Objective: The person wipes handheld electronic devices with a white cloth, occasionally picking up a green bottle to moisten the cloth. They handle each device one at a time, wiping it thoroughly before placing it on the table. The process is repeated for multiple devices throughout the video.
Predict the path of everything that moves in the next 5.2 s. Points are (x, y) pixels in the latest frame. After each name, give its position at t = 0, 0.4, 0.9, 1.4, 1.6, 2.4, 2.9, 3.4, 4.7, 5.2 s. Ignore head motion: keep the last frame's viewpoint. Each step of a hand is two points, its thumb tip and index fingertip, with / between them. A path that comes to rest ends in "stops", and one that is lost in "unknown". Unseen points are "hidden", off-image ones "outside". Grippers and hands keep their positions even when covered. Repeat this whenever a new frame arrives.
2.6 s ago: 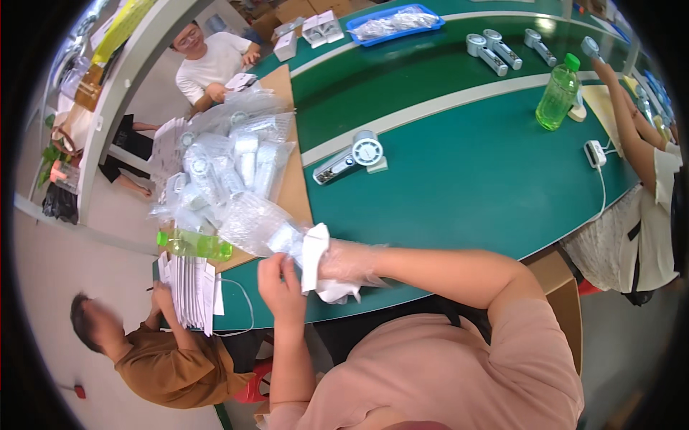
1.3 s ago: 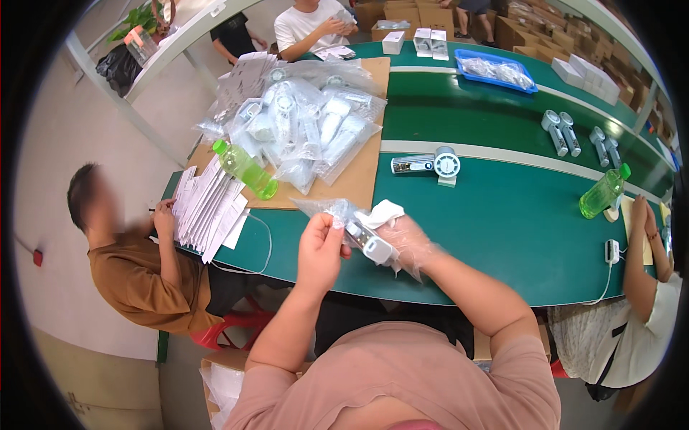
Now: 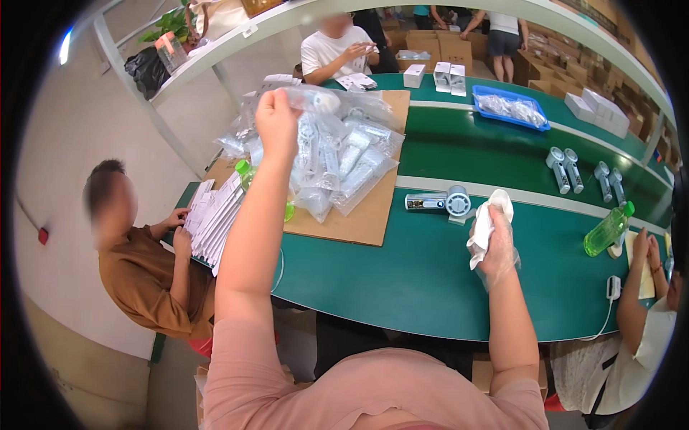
white cloth: (484, 228) (471, 229) (468, 235) (476, 234) (498, 232) (436, 252) (435, 259) (527, 189) (437, 279) (447, 211)
light blue handheld fan: (558, 169) (558, 169) (558, 169) (558, 169) (558, 169) (558, 169) (558, 169) (558, 169) (412, 245) (407, 252)
left hand: (281, 90)/(291, 93) (330, 143)/(371, 140) (425, 305)/(502, 282) (408, 332)/(499, 286) (380, 353)/(476, 301) (433, 224)/(434, 227) (419, 239)/(415, 235) (393, 236)/(400, 236) (403, 281)/(407, 246) (402, 276)/(397, 250)
right hand: (492, 204)/(484, 213) (477, 212)/(468, 213) (475, 213)/(462, 217) (492, 214)/(475, 216) (512, 206)/(486, 206) (456, 251)/(440, 237) (446, 249)/(446, 247) (538, 184)/(541, 188) (452, 259)/(446, 257) (428, 238)/(431, 208)

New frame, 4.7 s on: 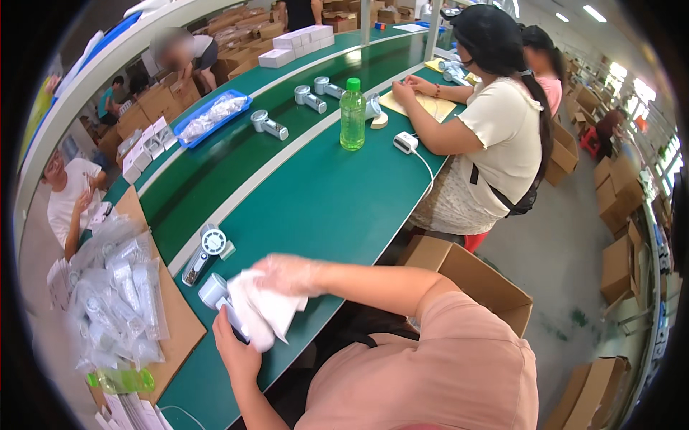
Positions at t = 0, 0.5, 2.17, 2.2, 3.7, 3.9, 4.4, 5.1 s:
white cloth: (264, 306) (210, 258) (242, 301) (244, 304) (250, 253) (249, 255) (252, 251) (245, 281)
light blue handheld fan: (223, 304) (228, 311) (208, 294) (209, 297) (227, 223) (225, 224) (225, 220) (221, 262)
left hand: (252, 331)/(224, 307) (247, 329)/(223, 318) (232, 322)/(249, 317) (231, 325)/(248, 320) outside outside outside outside
right hand: (254, 282)/(252, 284) (220, 291)/(199, 269) (232, 319)/(228, 317) (236, 323)/(233, 321) (237, 257)/(242, 264) (236, 259)/(241, 264) (239, 256)/(243, 264) (232, 287)/(239, 290)

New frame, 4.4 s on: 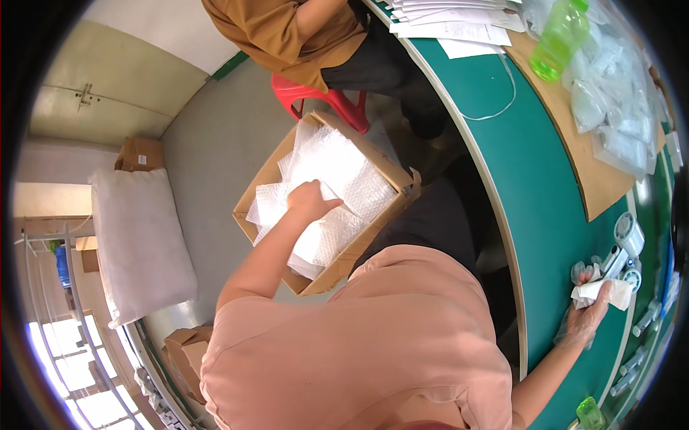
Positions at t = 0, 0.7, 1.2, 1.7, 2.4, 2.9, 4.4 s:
white cloth: (602, 293) (594, 282) (598, 276) (595, 280) (560, 276) (582, 273) (590, 274)
light blue handheld fan: (622, 249) (610, 240) (613, 235) (609, 236) (553, 237) (587, 232) (606, 236)
bubble wrap bag: hidden (312, 163) (526, 177) (542, 184) (550, 160) (599, 180) (621, 217)
left hand: (337, 203)/(317, 193) (290, 186)/(288, 184) (542, 97)/(551, 104) (530, 230)/(529, 223) (560, 200)/(561, 197) (597, 183)/(595, 181) (598, 236)/(600, 235)
right hand: (607, 280)/(596, 269) (599, 271)/(588, 260) (602, 265)/(597, 254) (600, 271)/(594, 258) (562, 270)/(549, 266) (584, 267)/(570, 261) (601, 261)/(588, 249)

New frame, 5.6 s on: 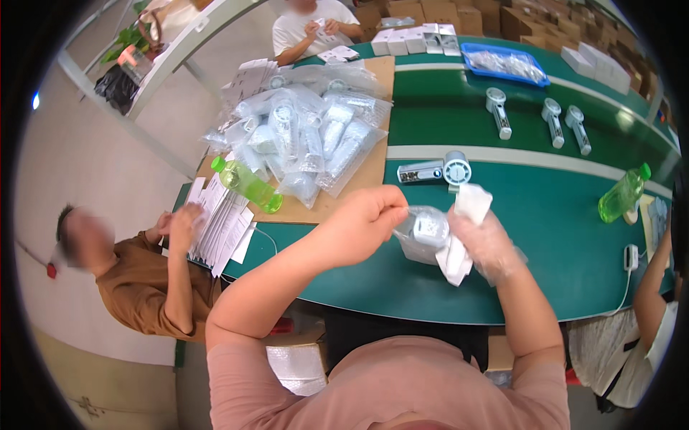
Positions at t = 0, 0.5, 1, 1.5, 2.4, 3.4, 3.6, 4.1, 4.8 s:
white cloth: (463, 231) (474, 208) (460, 228) (443, 226) (443, 228) (470, 134) (482, 145) (426, 272) (421, 228)
light blue handheld fan: (426, 229) (292, 72) hidden hidden hidden hidden hidden hidden hidden
bubble wrap bag: (422, 234) (295, 81) hidden hidden hidden hidden hidden hidden hidden
light blue handheld fan: (498, 112) (498, 112) (498, 112) (498, 112) (498, 112) (475, 108) (485, 112) (368, 221) (409, 257)
green plastic bottle: (249, 184) (249, 184) (248, 186) (390, 259) (412, 287) (254, 234) stops
left hand: (403, 211)/(399, 220) (271, 60)/(274, 65) (252, 176)/(223, 180) (373, 262)/(394, 243) (399, 273)/(420, 276) (279, 268)/(254, 255) (307, 268)/(288, 252) (364, 225)/(376, 212) (415, 277)/(398, 246)
right hand: (448, 221)/(449, 219) (490, 177)/(462, 183) (475, 177)/(438, 198) (454, 204)/(435, 192) (447, 207)/(428, 196) (476, 129)/(480, 131) (491, 116)/(491, 118) (409, 233)/(398, 233) (415, 242)/(404, 219)

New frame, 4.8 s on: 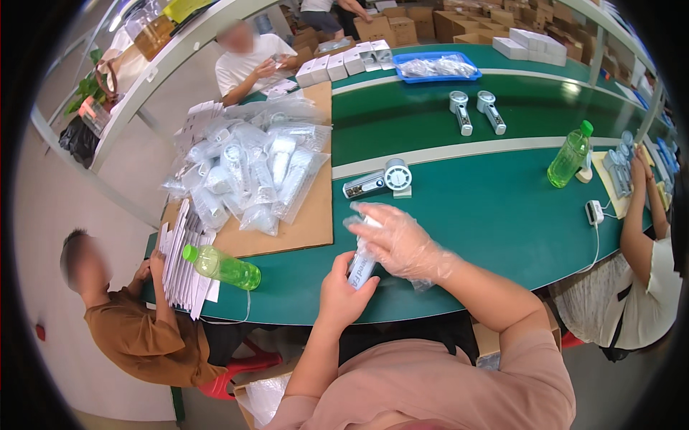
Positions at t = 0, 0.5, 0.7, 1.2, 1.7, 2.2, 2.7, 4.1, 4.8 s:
white cloth: (371, 231) (374, 252) (388, 241) (377, 263) (395, 256) (397, 251) (393, 246) (394, 236) (398, 230)
light blue handheld fan: (363, 258) (362, 223) (373, 214) (373, 224) (366, 221) (367, 224) (367, 220) (361, 214) (365, 210)
bubble wrap bag: hidden hidden hidden hidden hidden (287, 396) (299, 295) (321, 259) (315, 262)
left hand: (378, 278)/(356, 254) (383, 259)/(349, 232) (393, 269)/(366, 243) (395, 272)/(385, 252) (286, 355)/(282, 354) (292, 396)/(289, 397) (275, 295)/(272, 290) (326, 280)/(329, 272) (351, 276)/(344, 275)
right hand: (369, 245)/(355, 226) (370, 235)/(358, 224) (378, 223)/(373, 216) (365, 257)/(367, 239) (377, 250)/(376, 234) (381, 249)/(380, 234) (374, 242)/(375, 232) (379, 240)/(377, 217) (382, 235)/(384, 212)

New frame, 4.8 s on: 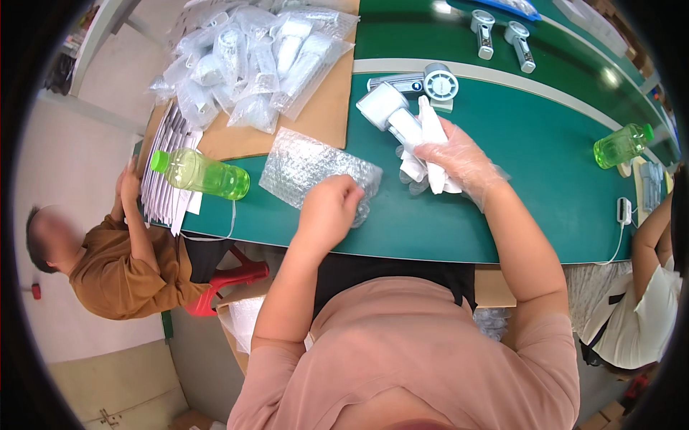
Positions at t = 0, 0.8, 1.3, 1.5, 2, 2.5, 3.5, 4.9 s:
white cloth: (431, 150) (406, 207) (403, 186) (404, 175) (429, 188) (463, 199) (426, 151) (490, 104)
light blue handheld fan: (395, 116) (360, 182) (368, 143) (377, 137) (410, 187) (395, 170) hidden hidden
bubble wrap bag: (318, 172) (303, 164) (305, 83) (337, 114) (341, 150) (399, 164) (180, 55) hidden
light blue handheld fan: (483, 32) (483, 32) (483, 32) (483, 32) (483, 32) (483, 32) (483, 32) (416, 139)
left hand: (361, 194)/(351, 192) (380, 186)/(378, 181) (365, 160)/(365, 149) (380, 163)/(381, 157) (384, 162)/(383, 175) (362, 143)/(358, 166) (175, 43)/(174, 45) (373, 168)/(369, 142)
right hand: (413, 152)/(415, 124) (383, 200)/(380, 180) (394, 170)/(393, 120) (402, 153)/(398, 119) (399, 160)/(394, 171) (431, 169)/(437, 161) (416, 116)/(409, 129) (535, 88)/(498, 65)

